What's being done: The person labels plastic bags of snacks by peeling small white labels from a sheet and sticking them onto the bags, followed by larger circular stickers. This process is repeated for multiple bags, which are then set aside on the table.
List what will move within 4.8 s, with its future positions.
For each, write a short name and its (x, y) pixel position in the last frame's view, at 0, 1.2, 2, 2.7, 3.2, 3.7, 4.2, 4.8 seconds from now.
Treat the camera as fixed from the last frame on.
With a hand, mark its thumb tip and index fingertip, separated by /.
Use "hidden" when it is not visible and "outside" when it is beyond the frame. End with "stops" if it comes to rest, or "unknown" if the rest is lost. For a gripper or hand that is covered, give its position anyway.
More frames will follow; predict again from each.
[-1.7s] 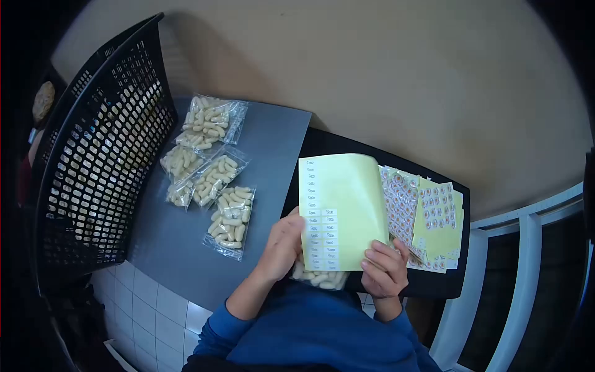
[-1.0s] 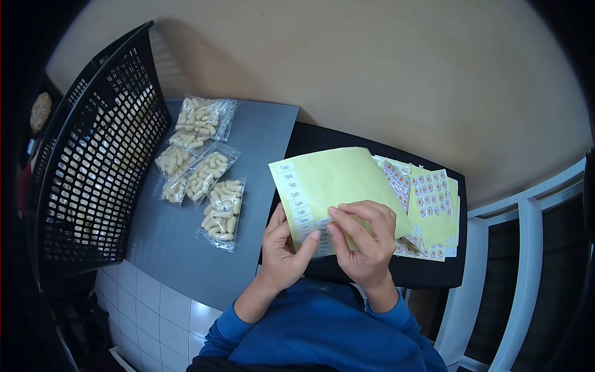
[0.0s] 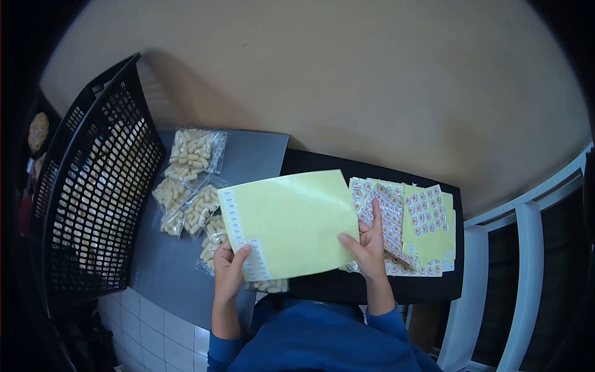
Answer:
yellow sheet of small white labels: (290, 225) (325, 182) stops
clear zip bag of snacks: (270, 285) (308, 218) (305, 218) (299, 222) (301, 228) (320, 246) (333, 253) (306, 248)
small white label: hidden hidden (295, 206) (289, 209) (282, 207) (308, 217) (320, 224) (306, 223)
left hand: (247, 247)/(250, 235) (289, 205)/(303, 194) (290, 212)/(299, 196) (286, 208)/(292, 203) (284, 206)/(290, 198) (314, 238)/(319, 221) (332, 256)/(332, 237) (310, 248)/(290, 223)
right hand: (342, 236)/(375, 200) (329, 211)/(333, 208) (305, 206)/(313, 207) (306, 209)/(323, 185) (319, 226)/(335, 187) (340, 237)/(354, 209) (344, 268)/(354, 247) (420, 257)/(435, 246)

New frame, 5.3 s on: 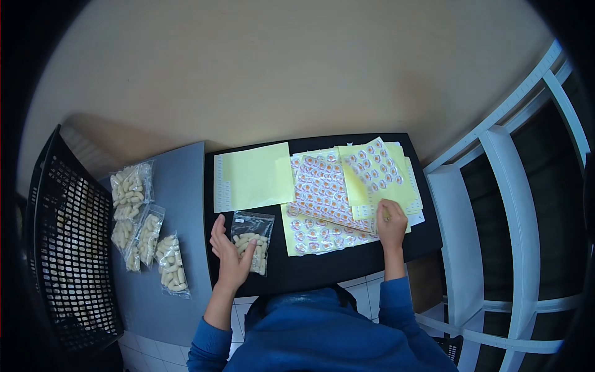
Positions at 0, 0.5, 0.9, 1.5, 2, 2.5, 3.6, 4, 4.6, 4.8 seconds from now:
yellow sheet of round stickers: (377, 177) (219, 227) (181, 247) (147, 253) (135, 254) (129, 255) (142, 284) (144, 266) (276, 159) (356, 167)
round orange and pink logo sticker: hidden (256, 208) (215, 212) (193, 232) (184, 249) (195, 253) (196, 250) (213, 253) (443, 176) (421, 182)
left hand: (252, 243)/(222, 218) (223, 232)/(253, 220) (179, 232)/(205, 217) (151, 217)/(166, 209) (138, 217)/(163, 212) (139, 219)/(167, 217) (130, 242)/(143, 231) (116, 232)/(130, 226) (229, 241)/(211, 222) (251, 258)/(226, 233)
right hand: (379, 206)/(383, 202) (250, 291)/(247, 288) (232, 300)/(225, 293) (203, 232)/(185, 218) (199, 246)/(185, 239) (201, 247)/(191, 241) (206, 251)/(196, 250) (220, 256)/(209, 247) (391, 180)/(437, 175) (406, 193)/(437, 200)

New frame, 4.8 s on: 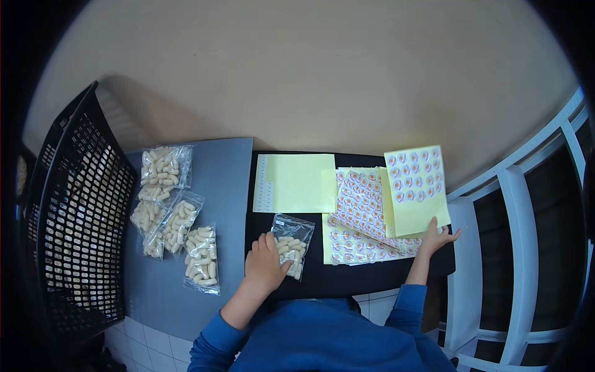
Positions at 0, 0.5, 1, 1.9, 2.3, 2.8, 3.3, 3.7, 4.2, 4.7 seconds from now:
clear zip bag of snacks: (291, 247) (291, 237) (296, 226) (286, 227) (269, 190) (269, 191) (264, 189) (264, 189) (257, 201) (271, 210)
yellow sheet of round stickers: (417, 190) (410, 202) stops
round orange and pink logo sticker: (460, 209) (402, 217) (309, 225) (288, 213) (279, 207) (278, 223) (284, 206) (278, 206) (276, 216) (281, 223)
small white label: (280, 221) hidden hidden hidden (247, 166) (252, 195) (237, 168) (238, 170) (228, 192) (237, 195)
left hand: (291, 262)/(269, 234) (293, 258)/(278, 237) (301, 241)/(296, 219) (296, 243)/(286, 217) (286, 220)/(262, 195) (278, 216)/(255, 193) (263, 211)/(260, 189) (259, 208)/(262, 190) (276, 217)/(267, 200) (275, 219)/(272, 203)
right hand: (435, 218)/(460, 227) (430, 214)/(434, 212) (318, 215)/(317, 211) (295, 229)/(286, 220) (284, 222)/(297, 212) (283, 231)/(290, 232) (292, 206)/(297, 206) (286, 205)/(292, 203) (281, 213)/(290, 215) (290, 214)/(317, 169)

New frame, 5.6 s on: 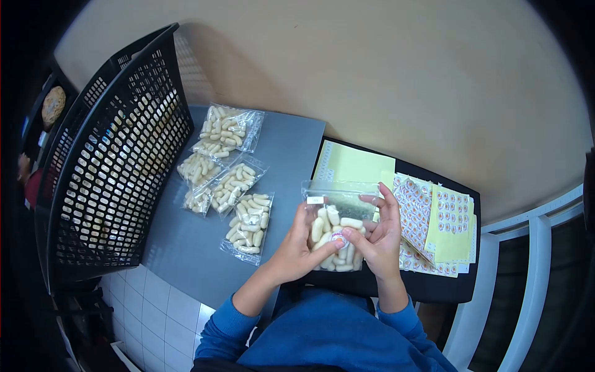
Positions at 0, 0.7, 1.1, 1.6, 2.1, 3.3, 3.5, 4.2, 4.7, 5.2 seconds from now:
clear zip bag of snacks: (338, 226) (345, 248) (371, 259) (472, 303) hidden hidden hidden hidden hidden hidden
clear zip bag of snacks: (248, 226) (248, 226) (248, 226) (248, 226) (248, 226) (359, 250) (377, 249) (384, 242) (385, 245) (381, 243)
round orange and pink logo sticker: (338, 241) (347, 263) (369, 270) hidden hidden hidden hidden hidden hidden hidden
small white label: (315, 200) (322, 227) (360, 232) hidden hidden hidden hidden hidden hidden hidden
left hand: (341, 242)/(326, 200) (330, 226)/(308, 188) (361, 250)/(351, 215) (384, 278)/(384, 244) (306, 231)/(294, 208) (371, 225)/(363, 202) (397, 234)/(390, 201) (399, 230)/(389, 177) (397, 229)/(386, 182) (392, 226)/(380, 183)
right hand: (346, 232)/(378, 185) (354, 256)/(385, 218) (374, 267)/(397, 241) (478, 311)/(485, 309) outside (380, 263)/(380, 236) (405, 246)/(411, 226) (410, 232)/(415, 226) (408, 232)/(412, 227) (404, 227)/(408, 225)

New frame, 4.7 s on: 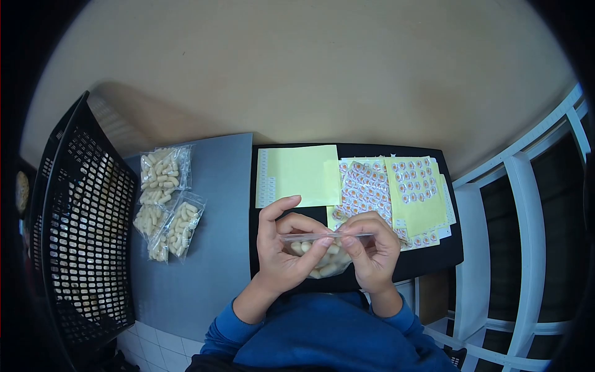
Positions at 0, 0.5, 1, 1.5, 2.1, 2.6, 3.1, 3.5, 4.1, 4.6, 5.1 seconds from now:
yellow sheet of small white labels: (297, 175) (297, 175) (297, 175) (297, 175) (297, 175) (297, 175) (297, 175) (296, 176) (312, 187) (286, 183) (301, 173)
clear zip bag of snacks: (325, 255) (319, 254) (316, 246) (320, 247) (330, 244) (315, 238) (301, 246) (309, 264) (308, 258) stops
left hand: (327, 238)/(295, 196) (322, 236)/(289, 198) (321, 229)/(276, 175) (322, 230)/(279, 178) (312, 231)/(273, 175) (316, 229)/(285, 183) (293, 245)/(292, 192) (305, 252)/(309, 238) (227, 196)/(280, 181) (284, 205)/(284, 187) (296, 215)/(298, 195)
right hand: (340, 239)/(344, 232) (334, 235)/(339, 231) (335, 231)/(337, 222) (350, 227)/(351, 223) (370, 223)/(368, 219) (335, 229)/(340, 234) (314, 245)/(317, 235) (332, 204)/(319, 192) (371, 205)/(371, 212) (322, 213)/(321, 201) (307, 210)/(310, 196)

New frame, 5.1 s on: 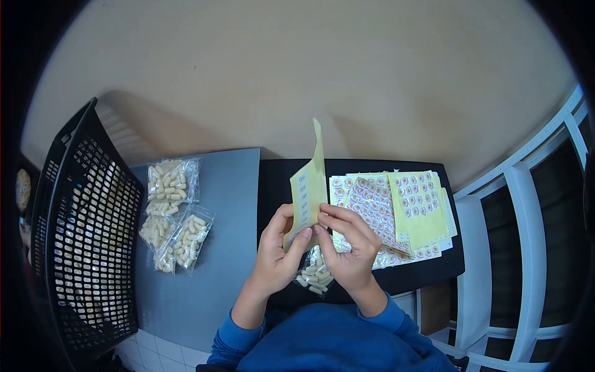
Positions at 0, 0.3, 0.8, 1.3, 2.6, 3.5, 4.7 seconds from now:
clear zip bag of snacks: (315, 273) (315, 273) (315, 273) (315, 273) (319, 265) (338, 241) (339, 231)
small white label: hidden hidden hidden (319, 223) hidden (338, 224) (333, 227)
left hand: (309, 231)/(310, 213) (308, 231)/(312, 211) (310, 230)/(315, 218) (314, 229)/(320, 216) (304, 229)/(298, 205) (334, 226)/(341, 220) (332, 228)/(343, 222)
right hand: (318, 226)/(322, 214) (321, 227)/(324, 217) (324, 223)/(328, 214) (326, 221)/(331, 211) (338, 253)/(351, 217) (347, 228)/(351, 224) (337, 230)/(348, 228)

